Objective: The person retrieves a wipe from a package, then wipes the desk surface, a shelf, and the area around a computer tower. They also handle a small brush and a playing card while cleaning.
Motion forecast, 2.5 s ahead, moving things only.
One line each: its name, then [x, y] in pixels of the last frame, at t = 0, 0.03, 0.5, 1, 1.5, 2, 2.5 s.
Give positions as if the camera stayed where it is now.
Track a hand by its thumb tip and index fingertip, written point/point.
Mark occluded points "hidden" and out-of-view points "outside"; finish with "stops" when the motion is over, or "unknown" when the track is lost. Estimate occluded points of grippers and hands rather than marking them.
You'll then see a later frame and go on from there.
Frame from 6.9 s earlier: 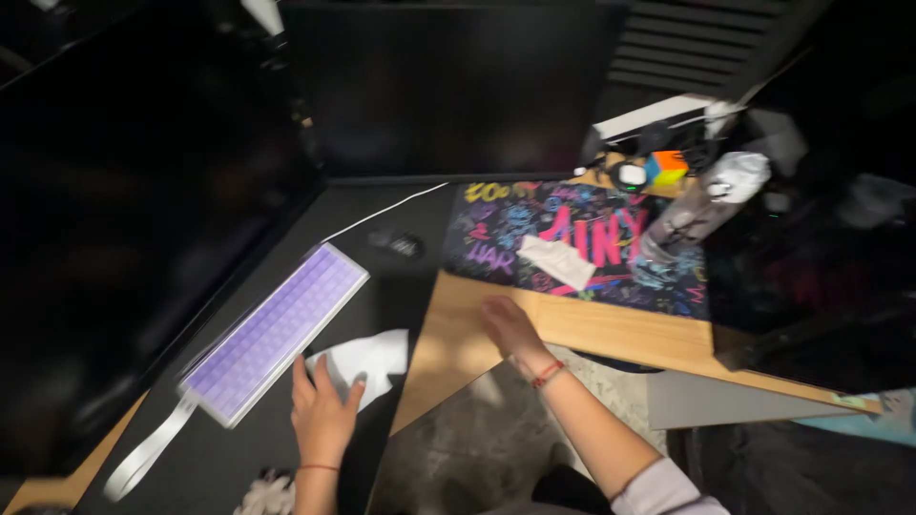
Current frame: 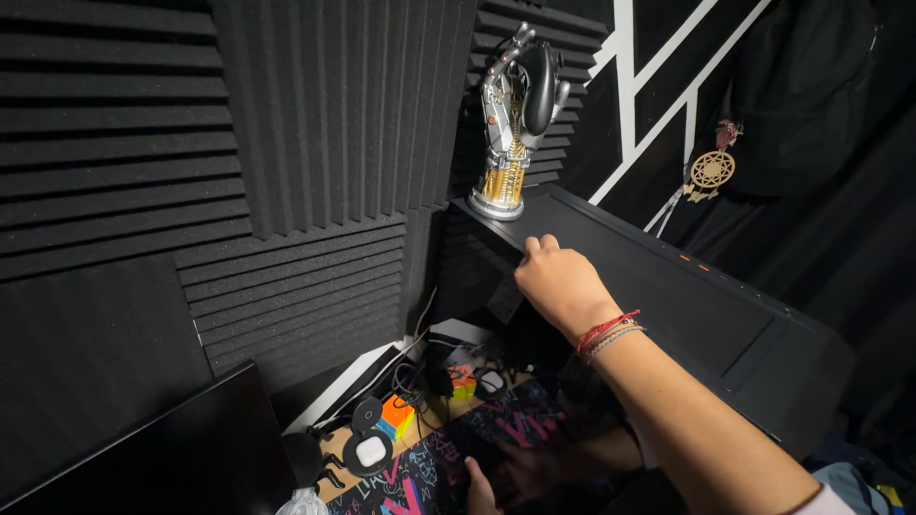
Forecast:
glass computer side panel: [572, 408] [572, 408] [565, 412] [569, 402] [570, 412] [618, 448] outside
right hand: [541, 271]/[544, 276] [541, 271]/[543, 275] [527, 278]/[531, 281] [526, 287]/[530, 278] [490, 308]/[525, 301] [585, 337]/[624, 346] outside

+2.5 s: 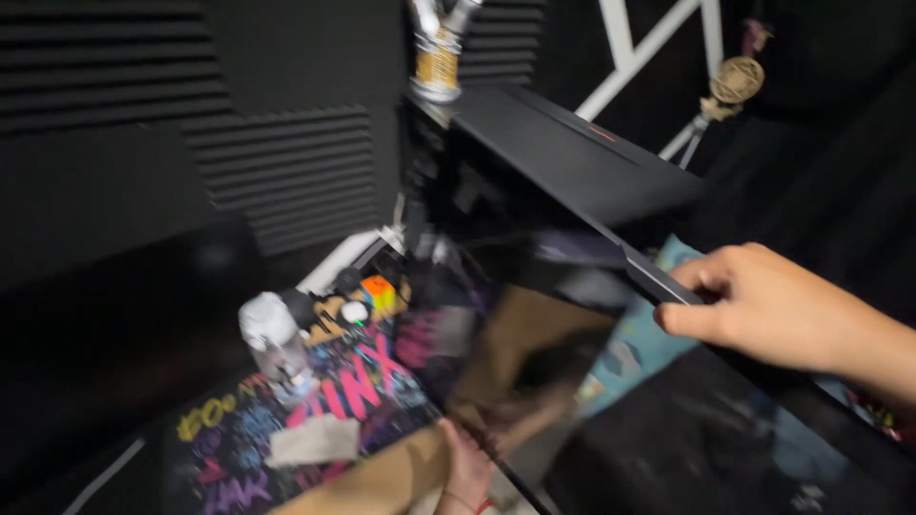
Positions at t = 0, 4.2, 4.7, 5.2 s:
crumpled off-white wipe: [313, 442] outside [320, 377] [337, 353]
left hand: [439, 421]/[477, 412] outside/[197, 507] [234, 380]/[237, 366] [193, 289]/[198, 311]

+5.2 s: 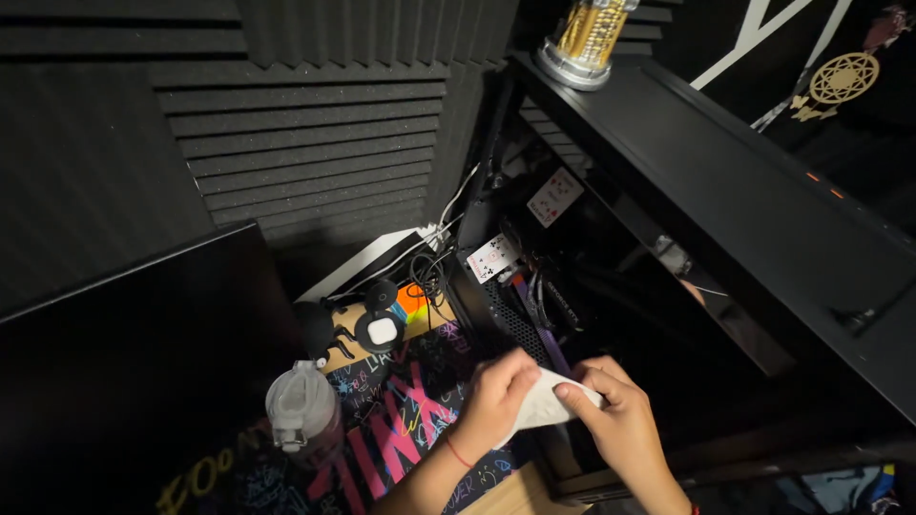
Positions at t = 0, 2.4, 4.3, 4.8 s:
crumpled off-white wipe: [547, 401] [539, 233] [538, 192] [520, 182]
red-suit playing card: [554, 196] [515, 325] [543, 376] [547, 376]
left hand: [538, 367]/[531, 384] [586, 276]/[582, 269] [563, 215]/[559, 217] [545, 196]/[531, 185]
right hand: [563, 388]/[587, 410] [530, 378]/[532, 355] [554, 422]/[554, 400] [554, 410]/[553, 400]

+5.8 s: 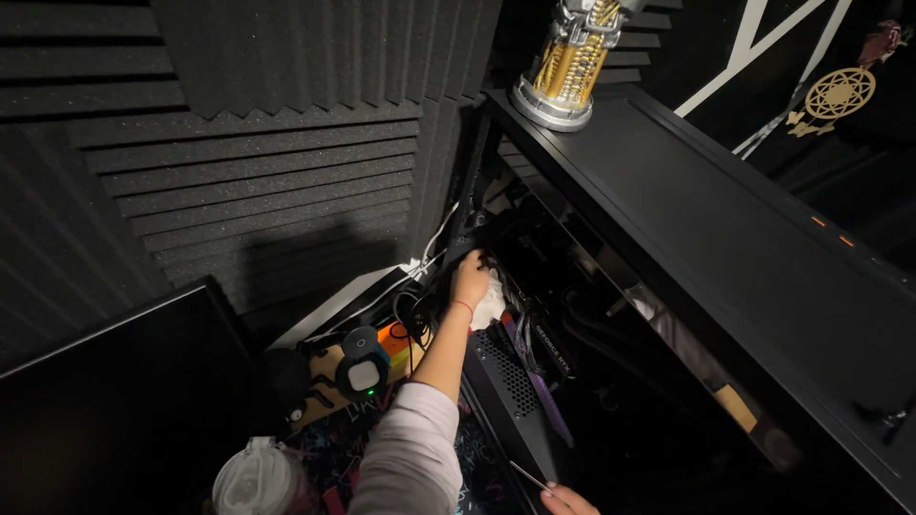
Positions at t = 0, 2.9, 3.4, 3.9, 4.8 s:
crumpled off-white wipe: [488, 300] [531, 197] [533, 210] [538, 247] [449, 373]
red-suit playing card: [531, 478] hidden hidden outside [532, 232]
left hand: [484, 267]/[488, 249] [517, 198]/[524, 196] [513, 228]/[516, 219] [533, 259]/[541, 250] [427, 377]/[436, 365]

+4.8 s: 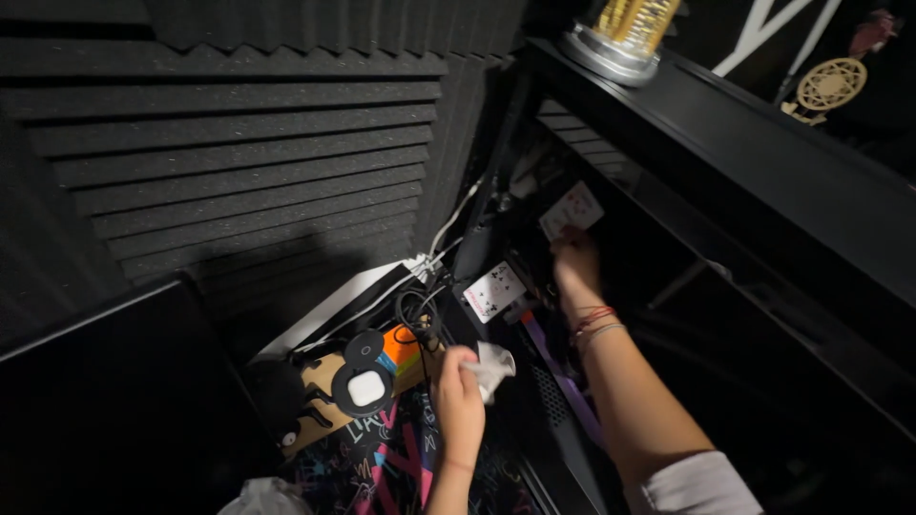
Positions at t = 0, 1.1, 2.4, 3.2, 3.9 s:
crumpled off-white wipe: [491, 369] [537, 420] [547, 389] [526, 426] [544, 407]
red-suit playing card: [571, 213] [558, 197] stops
clubs playing card: [494, 290] [491, 274] [485, 411] [472, 358] [464, 426]
purple toy sword with orange and white handle: [555, 365] [555, 365] [555, 365] [519, 342] [471, 395]
left hand: [465, 374]/[475, 361] [479, 316]/[483, 288] [475, 388]/[481, 356] [497, 350]/[486, 344] [474, 382]/[483, 380]
right hand: [555, 245]/[562, 225] [552, 411]/[543, 402] [561, 399]/[554, 384] [546, 440]/[543, 418] [500, 433]/[518, 382]

